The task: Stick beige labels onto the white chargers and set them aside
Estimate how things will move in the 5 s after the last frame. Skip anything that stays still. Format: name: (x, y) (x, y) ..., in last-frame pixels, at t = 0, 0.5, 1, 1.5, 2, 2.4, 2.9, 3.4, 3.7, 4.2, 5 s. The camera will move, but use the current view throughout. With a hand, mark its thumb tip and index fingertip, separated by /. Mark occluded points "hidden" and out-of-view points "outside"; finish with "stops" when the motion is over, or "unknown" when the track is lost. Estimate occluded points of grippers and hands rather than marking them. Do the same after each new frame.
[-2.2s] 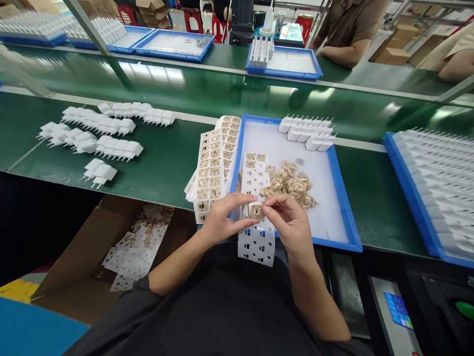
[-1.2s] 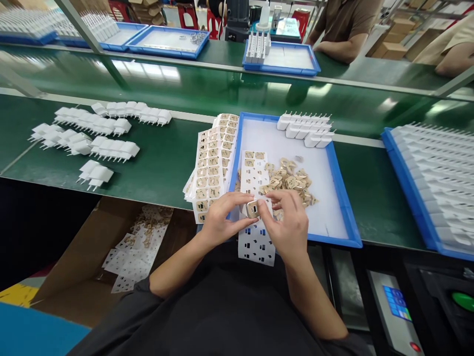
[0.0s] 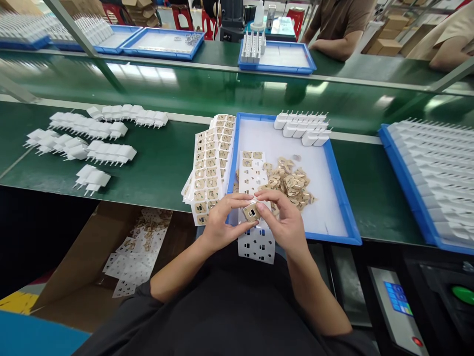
white charger: (252, 210) (221, 194) (99, 178) (111, 182) stops
white charger: (280, 121) (280, 121) (280, 121) (280, 121) (280, 121) (280, 121) (280, 121) (280, 121) (280, 121) (280, 121) (253, 144)
beige label: (251, 213) (300, 182) (302, 183) hidden hidden hidden hidden hidden hidden hidden hidden
beige label: (257, 155) (257, 155) (257, 155) (257, 155) hidden hidden hidden hidden (260, 156) (281, 146) (292, 149)
white label backing strip: (255, 233) (255, 233) (255, 233) (255, 233) (257, 207) (257, 208) (258, 208) (258, 209) (258, 210) (255, 222) (255, 222)
left hand: (257, 223)/(250, 205) (224, 202)/(222, 182) (121, 177)/(111, 172) (204, 163)/(204, 158) (255, 161)/(252, 158) (255, 160)/(253, 159) (255, 160)/(258, 151) (254, 160)/(257, 155) (254, 160)/(257, 154) (263, 143)/(266, 134) (259, 150)/(258, 133)
right hand: (261, 205)/(258, 201) (292, 192)/(297, 180) (298, 186)/(300, 177) (278, 171)/(272, 166) (264, 157)/(261, 155) (265, 155)/(263, 156) (264, 154)/(261, 154) (262, 156)/(259, 158) (263, 159)/(263, 160) (286, 143)/(286, 144) (291, 142)/(293, 143)

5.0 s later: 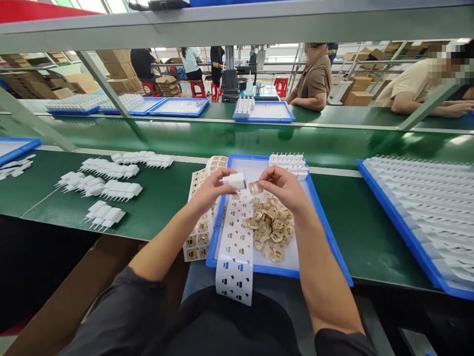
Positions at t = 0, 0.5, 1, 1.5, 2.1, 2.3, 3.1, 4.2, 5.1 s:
white charger: (235, 181) (224, 228) (229, 240) (228, 242) (226, 243) (225, 243) (222, 240) (225, 244) (223, 239)
beige label: (255, 187) (221, 252) (228, 242) (225, 241) (224, 243) (223, 244) (219, 240) (222, 250) (222, 248)
left hand: (236, 187)/(237, 172) (220, 242)/(224, 224) (229, 251)/(228, 230) (230, 253)/(230, 230) (229, 252)/(229, 231) (228, 252)/(229, 232) (224, 248)/(218, 233) (227, 250)/(223, 245) (226, 248)/(222, 232)
right hand: (258, 181)/(261, 181) (222, 247)/(226, 247) (236, 235)/(238, 235) (234, 236)/(236, 237) (231, 237)/(234, 238) (231, 237)/(234, 239) (220, 246)/(222, 232) (226, 242)/(227, 241) (234, 246)/(231, 247)

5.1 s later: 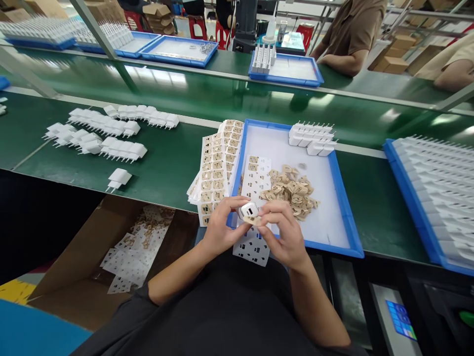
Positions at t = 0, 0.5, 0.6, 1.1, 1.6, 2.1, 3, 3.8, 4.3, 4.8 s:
white charger: (248, 211) (169, 182) (142, 178) (106, 171) (112, 172) stops
white charger: (295, 139) (295, 139) (295, 139) (295, 139) (295, 139) (295, 139) (297, 136) (258, 169) (254, 196) (261, 210)
beige label: (253, 221) (296, 192) (301, 188) (304, 188) hidden hidden hidden hidden hidden hidden
beige label: (253, 166) (253, 166) (253, 166) (253, 166) (254, 165) (255, 164) (294, 164) (271, 193) (255, 215) (264, 212)
white label backing strip: (253, 234) (253, 234) (253, 234) (253, 234) (252, 214) (253, 210) (254, 229) stops
left hand: (251, 219)/(248, 204) (176, 184)/(169, 172) (152, 179)/(144, 171) (120, 169)/(108, 163) (244, 168)/(250, 161) (249, 171)/(254, 164) (293, 146)/(291, 133) (253, 169)/(251, 160) (256, 206)/(256, 186) (261, 222)/(266, 201)

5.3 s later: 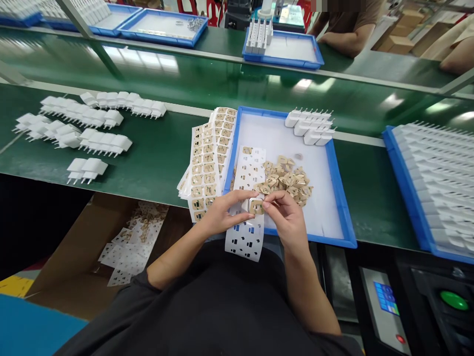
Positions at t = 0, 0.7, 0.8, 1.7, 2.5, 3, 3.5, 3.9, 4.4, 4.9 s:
white charger: (253, 205) (252, 206) (252, 206) (250, 207) (249, 205) (251, 206) (250, 208) (249, 206) (230, 193) (96, 165)
beige label: (256, 207) (255, 206) (255, 206) (249, 211) (248, 205) (251, 207) (250, 212) (249, 208) (296, 181) (299, 184)
left hand: (254, 216)/(259, 195) (254, 217)/(259, 196) (254, 217)/(259, 197) (253, 220)/(251, 205) (248, 215)/(246, 199) (249, 217)/(246, 202) (252, 219)/(251, 206) (251, 220)/(250, 201) (231, 202)/(232, 180) (113, 164)/(105, 157)
right hand: (264, 201)/(266, 203) (261, 201)/(263, 202) (260, 201)/(261, 203) (255, 203)/(252, 200) (247, 211)/(248, 194) (250, 207)/(248, 195) (253, 203)/(251, 201) (257, 202)/(253, 195) (295, 191)/(299, 180) (302, 187)/(301, 180)

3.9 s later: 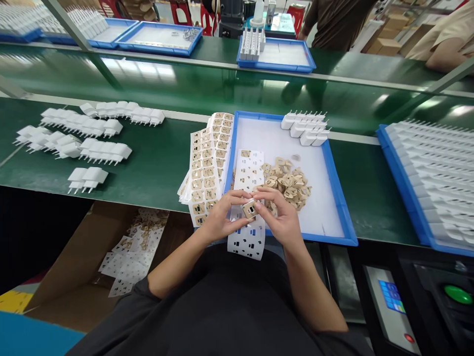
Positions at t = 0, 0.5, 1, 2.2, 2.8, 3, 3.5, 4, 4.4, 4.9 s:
white charger: (250, 208) (230, 196) (96, 173) (81, 176) stops
beige label: (250, 210) (295, 182) (297, 184) hidden hidden hidden hidden hidden hidden hidden
white label backing strip: (247, 227) hidden hidden (249, 211) (247, 213) (247, 211) (248, 209) (248, 210) (252, 206) (258, 206)
left hand: (252, 222)/(251, 203) (232, 205)/(232, 183) (114, 172)/(106, 165) (242, 161)/(244, 148) (243, 162)/(244, 150) (243, 163)/(244, 150) (243, 163)/(244, 150) (251, 148)/(249, 149) (249, 146)/(251, 148) (249, 147)/(248, 151)
right hand: (258, 204)/(253, 197) (294, 192)/(297, 180) (301, 187)/(300, 180) (250, 156)/(249, 152) (250, 155)/(250, 152) (251, 154)/(250, 152) (250, 154)/(249, 152) (252, 149)/(252, 144) (257, 145)/(255, 145) (251, 147)/(248, 148)

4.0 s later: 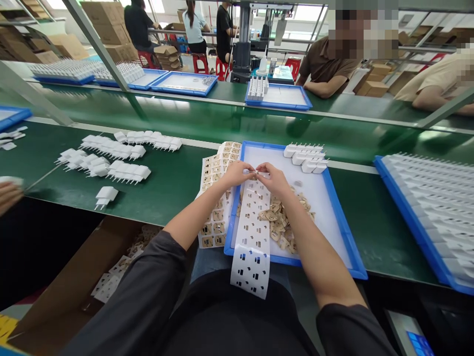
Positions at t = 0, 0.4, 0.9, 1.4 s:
white label backing strip: (253, 233) (256, 230) (262, 229) (262, 227)
left hand: (256, 173)/(254, 174) (254, 172)/(256, 174) (254, 173)/(253, 176) (250, 170)/(244, 175)

